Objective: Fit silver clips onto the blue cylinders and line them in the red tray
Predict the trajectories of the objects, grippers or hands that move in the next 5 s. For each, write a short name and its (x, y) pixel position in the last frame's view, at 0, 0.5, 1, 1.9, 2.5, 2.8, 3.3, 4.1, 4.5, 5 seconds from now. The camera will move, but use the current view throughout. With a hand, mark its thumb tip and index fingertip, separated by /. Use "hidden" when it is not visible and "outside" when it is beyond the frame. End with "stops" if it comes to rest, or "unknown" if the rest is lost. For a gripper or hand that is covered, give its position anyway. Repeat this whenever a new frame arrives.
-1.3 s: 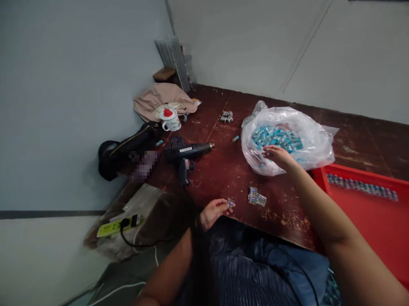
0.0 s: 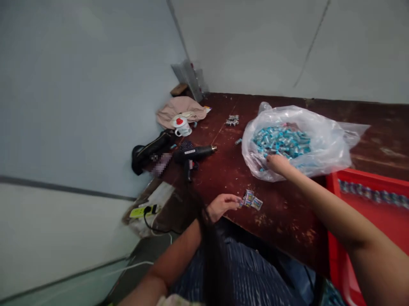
silver printed sleeve clip: (240, 203) (264, 199) (242, 193) (231, 197) (251, 197) (266, 203) (260, 204) hidden hidden outside
blue-capped cylinder: hidden hidden (249, 183) (233, 196) (253, 195) (267, 202) (262, 202) hidden hidden outside
silver printed sleeve clip: hidden hidden hidden hidden hidden hidden hidden hidden (250, 192) (248, 181)
left hand: (241, 207)/(239, 205) (267, 209)/(261, 205) (239, 201)/(237, 198) (222, 196)/(228, 197) (250, 196)/(253, 190) (267, 203)/(267, 199) (260, 201)/(261, 197) (242, 189)/(240, 187) (248, 190)/(247, 194) (248, 183)/(245, 187)
right hand: (267, 164)/(266, 164) (270, 168)/(270, 168) (243, 184)/(250, 181) (222, 198)/(224, 197) (248, 197)/(251, 195) (264, 202)/(264, 203) (262, 201)/(266, 195) unknown

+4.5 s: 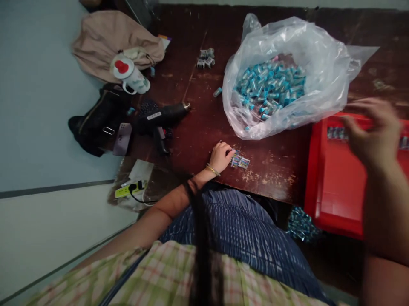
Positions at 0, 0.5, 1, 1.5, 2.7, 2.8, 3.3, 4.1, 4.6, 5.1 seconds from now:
silver printed sleeve clip: (235, 154) (231, 143) (229, 148) (234, 152) (242, 164) (248, 163) outside hidden hidden hidden
blue-capped cylinder: hidden hidden (250, 123) (234, 146) (244, 162) (249, 162) outside hidden hidden hidden
silver printed sleeve clip: hidden hidden hidden hidden hidden hidden hidden (235, 155) (233, 150) (232, 140)
left hand: (233, 152)/(232, 155) (233, 145)/(230, 150) (233, 150)/(229, 153) (236, 155)/(232, 156) (247, 159)/(248, 161) (249, 155)/(252, 159) (235, 157)/(234, 157) (234, 151)/(234, 155) (234, 144)/(232, 147) (233, 139)/(229, 146)

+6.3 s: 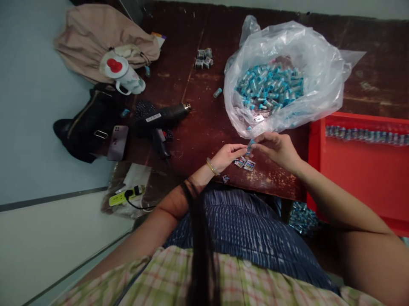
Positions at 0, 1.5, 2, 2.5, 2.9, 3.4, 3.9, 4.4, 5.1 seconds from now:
silver printed sleeve clip: (249, 150) (294, 142) hidden hidden hidden hidden hidden hidden hidden
blue-capped cylinder: (251, 144) (297, 140) hidden hidden hidden hidden hidden hidden hidden
silver printed sleeve clip: (226, 179) (226, 179) (226, 179) (223, 165) (226, 155) (234, 150) (236, 149) (233, 147) (241, 146)
left hand: (252, 151)/(250, 154) (286, 143)/(283, 145) (223, 165)/(221, 167) (224, 161)/(222, 162) (226, 152)/(224, 155) (235, 147)/(233, 144) (238, 148)/(236, 144) (235, 142)/(232, 140) (238, 141)/(238, 147)
right hand: (249, 148)/(252, 149) (312, 139)/(309, 135) unknown

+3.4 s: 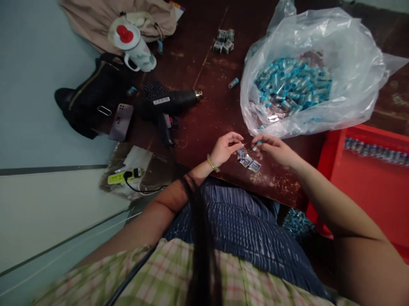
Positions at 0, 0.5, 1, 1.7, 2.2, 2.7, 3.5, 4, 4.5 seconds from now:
silver printed sleeve clip: (242, 148) (245, 148) (242, 145) (251, 145) (252, 146) (258, 149) (286, 156) outside hidden
blue-capped cylinder: (257, 145) hidden hidden (258, 150) (267, 138) (260, 146) (291, 154) outside hidden
left hand: (244, 145)/(242, 141) (248, 147)/(246, 142) (245, 140)/(242, 138) (248, 139)/(248, 145) (254, 152)/(248, 152) (260, 154)/(261, 153) (284, 157)/(276, 154) (239, 151)/(235, 151) (243, 155)/(242, 154)
right hand: (255, 144)/(255, 143) (285, 107)/(283, 101) (276, 115)/(273, 110) (254, 145)/(257, 148) (273, 137)/(272, 130) (260, 151)/(262, 150) (294, 155)/(294, 152) outside unknown

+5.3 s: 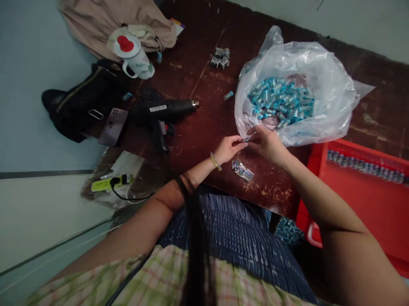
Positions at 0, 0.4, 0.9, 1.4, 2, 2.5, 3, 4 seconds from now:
silver printed sleeve clip: (245, 139) (237, 149) (231, 149) (233, 148) (240, 153) (242, 155) (245, 157) (251, 166)
blue-capped cylinder: hidden hidden hidden (259, 145) (254, 145) (252, 151) (252, 155) (253, 164)
left hand: (246, 144)/(245, 146) (233, 149)/(234, 153) (228, 148)/(231, 148) (231, 147)/(231, 149) (242, 154)/(236, 156) (245, 154)/(239, 158) (246, 159)/(240, 159) (256, 166)/(255, 167)
right hand: (244, 146)/(247, 138) (271, 115)/(265, 115) (273, 112)/(271, 109) (254, 145)/(252, 143) (253, 148)/(254, 144) (254, 149)/(260, 146) unknown

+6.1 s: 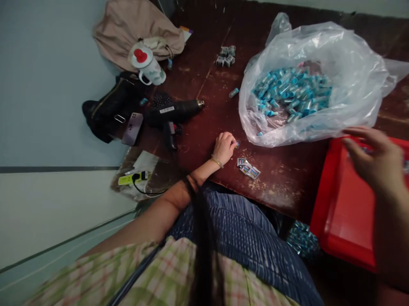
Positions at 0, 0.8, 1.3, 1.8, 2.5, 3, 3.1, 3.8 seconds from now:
silver printed sleeve clip: (236, 144) (226, 143) (225, 141) (233, 144) (237, 148) (242, 153) (242, 154) (247, 158)
blue-capped cylinder: hidden hidden (257, 118) (248, 141) (247, 141) (249, 148) (247, 151) (249, 155)
left hand: (235, 144)/(235, 146) (231, 141)/(228, 148) (230, 141)/(227, 145) (237, 145)/(236, 148) (242, 151)/(235, 153) (248, 158)/(251, 154) stops
right hand: (326, 140)/(322, 131) (236, 141)/(234, 140) (254, 120)/(258, 117) (236, 143)/(238, 145) (250, 140)/(256, 136) (250, 149)/(255, 148) (249, 152)/(254, 152) (248, 160)/(248, 158)

